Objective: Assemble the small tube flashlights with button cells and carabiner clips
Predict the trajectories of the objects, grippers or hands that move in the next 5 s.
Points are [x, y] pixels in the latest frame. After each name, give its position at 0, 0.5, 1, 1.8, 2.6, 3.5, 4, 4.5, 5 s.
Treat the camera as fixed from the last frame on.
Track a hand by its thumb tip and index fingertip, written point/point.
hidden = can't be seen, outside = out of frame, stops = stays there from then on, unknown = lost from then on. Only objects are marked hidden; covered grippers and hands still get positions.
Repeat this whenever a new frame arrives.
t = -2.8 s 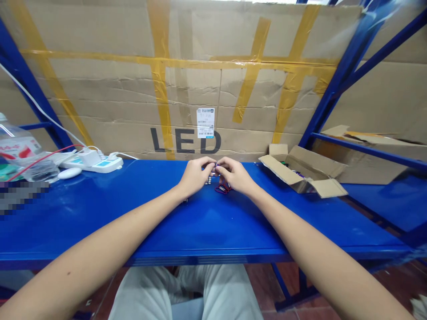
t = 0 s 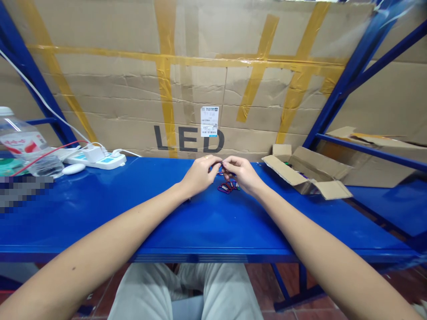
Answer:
blue tube flashlight: [222, 166] [219, 173] [210, 163] [206, 161] [209, 165] [215, 168] stops
small carabiner clip: hidden hidden hidden [221, 174] [217, 171] [223, 165] [221, 165] [221, 165] [226, 168]
left hand: [219, 165]/[224, 164] [222, 184]/[225, 166] [218, 173]/[210, 157] [212, 162]/[212, 154] [216, 168]/[215, 164] [215, 167]/[219, 164] [217, 168]/[221, 166] [216, 165]/[219, 162] [211, 168]/[212, 162]
right hand: [221, 163]/[224, 167] [217, 162]/[222, 166] [222, 188]/[223, 191] [220, 175]/[222, 175] [215, 173]/[209, 171] [220, 167]/[218, 165] [219, 166]/[218, 166] [218, 168]/[217, 164] [224, 169]/[223, 164]

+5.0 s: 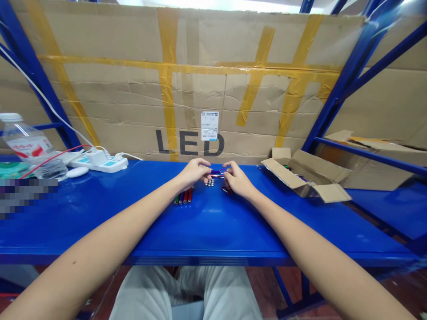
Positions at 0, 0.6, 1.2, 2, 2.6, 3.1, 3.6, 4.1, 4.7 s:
left hand: [212, 171]/[212, 166] [221, 165]/[216, 167] [194, 144]/[212, 156] [197, 144]/[218, 156] stops
right hand: [224, 172]/[223, 168] [215, 176]/[212, 178] [218, 177]/[223, 183] [214, 183]/[215, 190] [214, 184]/[214, 190] [216, 183]/[218, 190] [216, 182]/[218, 190] [214, 180]/[221, 188] [215, 181]/[214, 188]

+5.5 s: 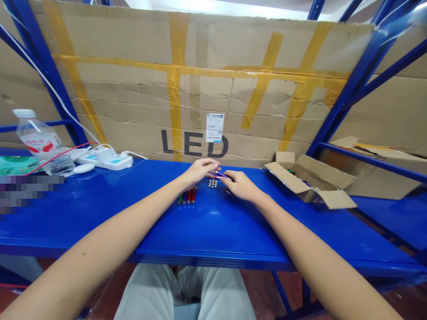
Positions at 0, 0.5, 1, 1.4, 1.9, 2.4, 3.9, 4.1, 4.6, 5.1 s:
blue tube flashlight: [220, 175] [216, 173] [212, 170] [217, 173] stops
red tube flashlight: [193, 196] [193, 196] [193, 196] [193, 196] [193, 196] [197, 194] [229, 177] stops
left hand: [219, 163]/[221, 166] [214, 170]/[216, 170] [208, 171]/[210, 171] [208, 173]/[210, 173] [195, 180]/[196, 182] [195, 186]/[197, 188] [207, 189]/[208, 193] [213, 179]/[214, 181] [221, 174]/[223, 174] [221, 178]/[226, 177]
right hand: [220, 177]/[221, 184] [223, 172]/[222, 172] [218, 173]/[216, 175] [218, 172]/[217, 178] [202, 187]/[199, 193] [197, 204]/[201, 205] [227, 183]/[229, 180] [227, 183]/[225, 180] [227, 181]/[222, 179] [227, 179]/[223, 177]

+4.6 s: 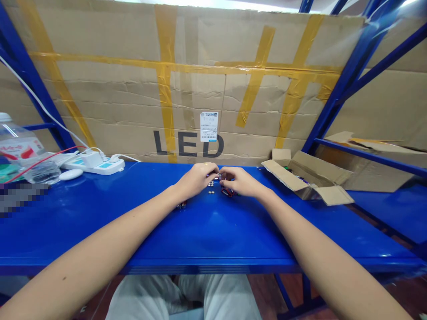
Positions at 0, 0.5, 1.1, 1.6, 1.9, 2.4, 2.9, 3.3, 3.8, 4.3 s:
left hand: [217, 175]/[219, 175] [216, 179]/[222, 178] [209, 192]/[211, 197] [215, 178]/[217, 178] [217, 176]/[221, 175] [220, 178]/[224, 180] [191, 189]/[193, 193] [215, 170]/[216, 171] [219, 167]/[218, 170] [216, 172]/[217, 173]
right hand: [223, 182]/[218, 179] [224, 179]/[219, 178] [227, 183]/[219, 182] [224, 184]/[219, 184] [223, 181]/[219, 181] [219, 181]/[217, 182] [221, 181]/[216, 179] [221, 174]/[212, 173] [221, 171]/[223, 172] [215, 177]/[222, 171]

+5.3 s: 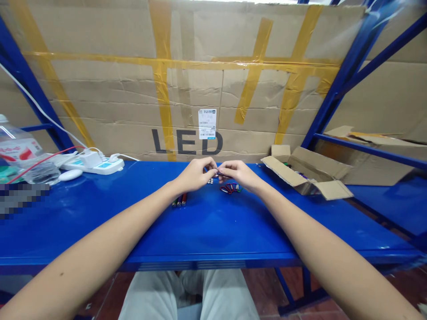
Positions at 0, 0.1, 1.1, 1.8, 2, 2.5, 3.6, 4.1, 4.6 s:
red tube flashlight: [222, 172] [220, 171] [208, 168] [212, 168] [212, 169] [212, 169] [216, 168] [217, 169] [218, 172]
small carabiner clip: hidden hidden [222, 174] [221, 163] [221, 162] [222, 163] [224, 161] [223, 163] [226, 170]
left hand: [216, 171]/[216, 172] [214, 169]/[214, 170] [211, 163]/[212, 167] [214, 171]/[214, 166] [217, 172]/[215, 168] [218, 177]/[216, 165] [217, 174]/[219, 176] stops
right hand: [218, 169]/[219, 173] [219, 166]/[218, 171] [219, 176]/[220, 180] [221, 167]/[216, 164] [221, 166]/[217, 163] [221, 167]/[218, 165] [225, 163]/[221, 161] [223, 166]/[219, 163] [224, 174]/[222, 173]

